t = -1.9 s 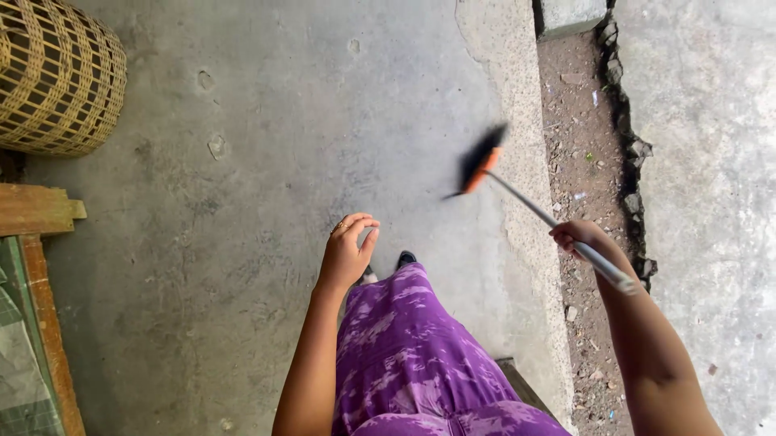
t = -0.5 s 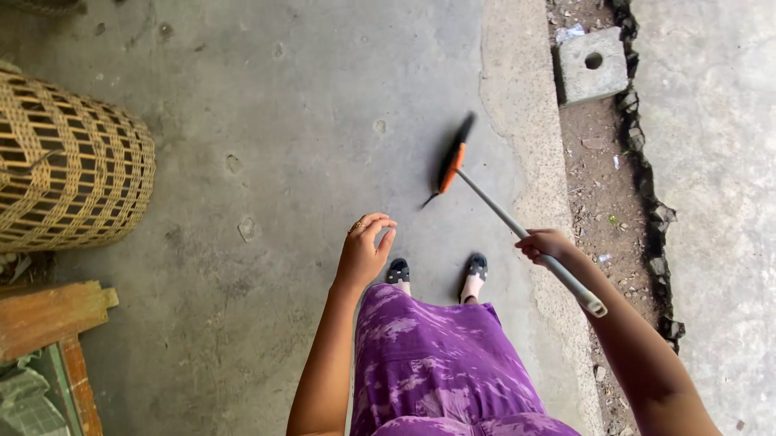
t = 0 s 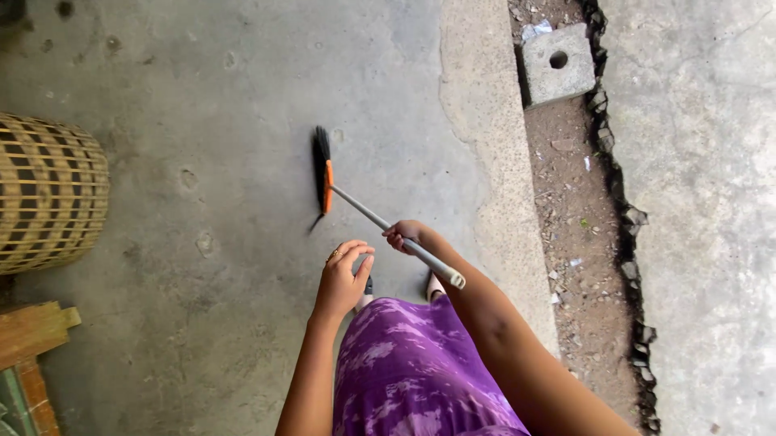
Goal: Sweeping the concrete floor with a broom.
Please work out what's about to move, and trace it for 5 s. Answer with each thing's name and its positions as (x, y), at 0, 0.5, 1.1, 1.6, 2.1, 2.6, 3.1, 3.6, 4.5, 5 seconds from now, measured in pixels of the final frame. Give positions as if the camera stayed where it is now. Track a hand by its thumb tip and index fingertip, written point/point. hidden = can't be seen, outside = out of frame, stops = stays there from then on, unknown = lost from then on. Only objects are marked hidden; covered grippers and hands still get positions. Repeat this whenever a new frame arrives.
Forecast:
broom with orange head, black bristles and gray handle: (370, 216) (586, 212) (452, 181) (549, 160) (486, 246) (571, 393) (477, 425) outside outside outside
left hand: (371, 257)/(370, 251) (496, 220)/(495, 213) (474, 233)/(470, 227) (457, 241)/(453, 235) (460, 309)/(460, 301) (398, 426)/(398, 416) outside outside outside outside
right hand: (386, 233)/(391, 233) (588, 231)/(587, 236) (475, 194)/(473, 205) (562, 175)/(563, 177) (504, 275)/(511, 279) (558, 410)/(561, 415) outside outside outside outside

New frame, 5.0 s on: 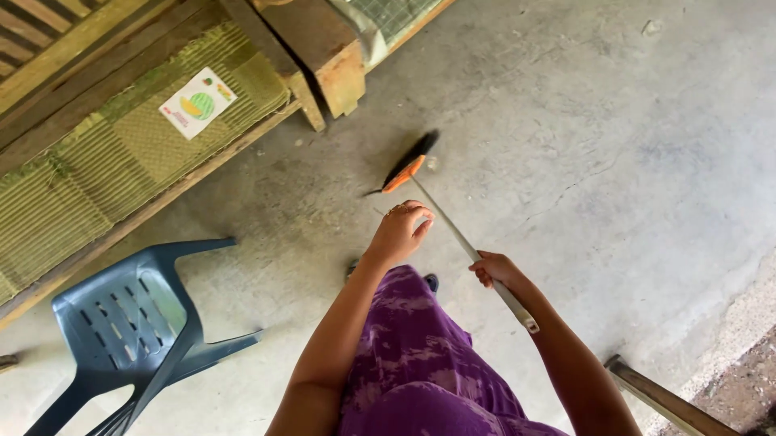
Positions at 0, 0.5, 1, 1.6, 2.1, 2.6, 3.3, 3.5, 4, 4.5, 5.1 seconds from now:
broom with orange head, black bristles and gray handle: (451, 225) (271, 206) (386, 236) (363, 206) (303, 239) (343, 297) (280, 297) (321, 322) (462, 415) (357, 253) (554, 330)
left hand: (430, 226)/(428, 222) (258, 233)/(260, 229) (212, 203)/(215, 199) (230, 213)/(234, 209) (233, 217)/(239, 213) (239, 273)/(244, 267) (245, 348)/(250, 340) (256, 358)/(261, 350) (327, 383)/(330, 374) (346, 321)/(349, 313) (427, 227)/(429, 222)
right hand: (471, 267)/(471, 257) (305, 237)/(303, 233) (390, 276)/(396, 269) (378, 238)/(375, 244) (309, 287)/(316, 270) (356, 340)/(359, 326) (292, 349)/(300, 329) (338, 370)/(337, 357) outside (365, 305)/(368, 296) (521, 361)/(526, 358)

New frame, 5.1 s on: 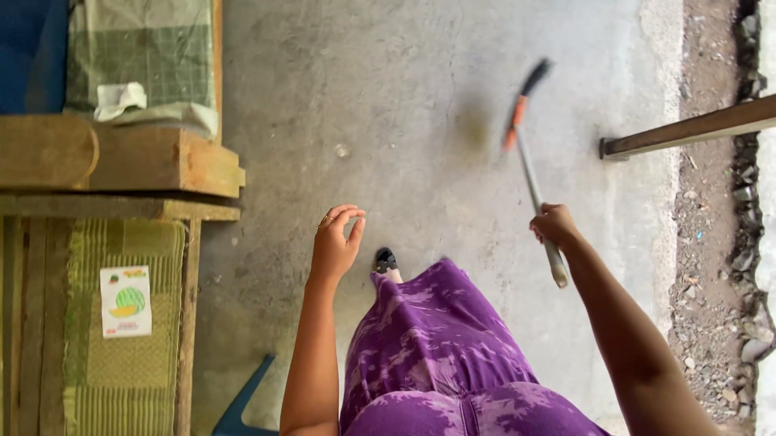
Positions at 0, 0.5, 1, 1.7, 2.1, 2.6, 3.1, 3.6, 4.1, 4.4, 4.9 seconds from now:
broom with orange head, black bristles and gray handle: (531, 180) (351, 175) (590, 85) (277, 85) (442, 13) outside outside outside outside outside outside
left hand: (362, 221)/(360, 215) (386, 170)/(382, 166) (420, 106)/(417, 103) (308, 6)/(306, 5) outside outside outside outside outside outside outside
right hand: (531, 225)/(534, 219) (396, 199)/(384, 189) (599, 124)/(598, 126) (332, 109)/(337, 114) (465, 34)/(462, 32) (384, 24)/(376, 19) outside outside outside outside outside

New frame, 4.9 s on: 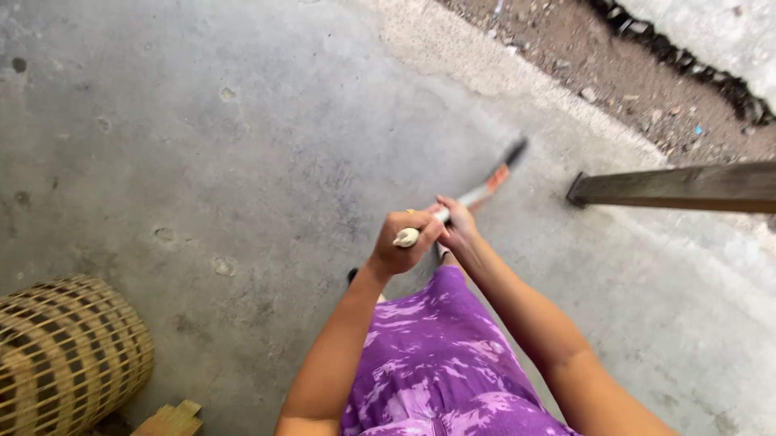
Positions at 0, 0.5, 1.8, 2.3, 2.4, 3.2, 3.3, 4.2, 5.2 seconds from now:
broom with orange head, black bristles and gray handle: (461, 203) (512, 117) (341, 4) outside (187, 42) outside outside outside outside
left hand: (439, 225)/(437, 238) (531, 114)/(521, 127) (211, 129)/(212, 135) (104, 22)/(108, 34) (81, 9)/(86, 21) outside outside outside outside
right hand: (439, 197)/(438, 204) (482, 131)/(481, 131) (379, 1)/(376, 6) outside (233, 15)/(215, 21) outside outside outside outside

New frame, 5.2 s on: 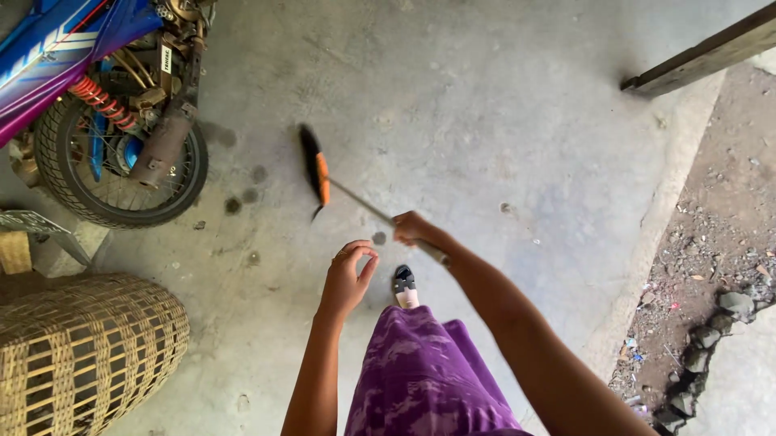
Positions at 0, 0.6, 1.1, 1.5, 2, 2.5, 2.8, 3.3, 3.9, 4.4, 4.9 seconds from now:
broom with orange head, black bristles and gray handle: (364, 203) (571, 195) (410, 124) (556, 87) (518, 46) outside outside outside outside outside outside
left hand: (378, 260)/(374, 255) (413, 198)/(409, 195) (458, 139)/(453, 137) (517, 83)/(510, 83) (509, 9)/(501, 12) outside outside outside outside outside outside
right hand: (397, 239)/(393, 232) (564, 236)/(565, 232) (441, 160)/(434, 155) (574, 118)/(570, 116) (551, 85)/(542, 70) outside outside outside outside outside outside

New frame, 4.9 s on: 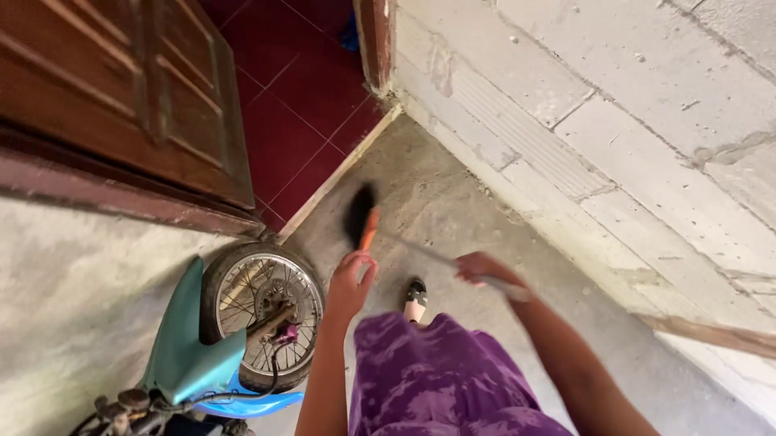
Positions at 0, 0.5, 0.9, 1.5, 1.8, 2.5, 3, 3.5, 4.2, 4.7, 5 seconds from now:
broom with orange head, black bristles and gray handle: (427, 252) (419, 189) (521, 278) (479, 275) (574, 361) (660, 422) outside outside outside outside outside
left hand: (374, 267)/(370, 263) (393, 209)/(389, 208) (438, 186)/(433, 184) (542, 269)/(538, 263) (618, 363)/(612, 355) outside outside outside outside outside outside
right hand: (455, 271)/(450, 264) (441, 218)/(438, 208) (529, 320)/(524, 312) (487, 317)/(485, 302) (580, 413)/(574, 401) outside outside outside outside outside outside

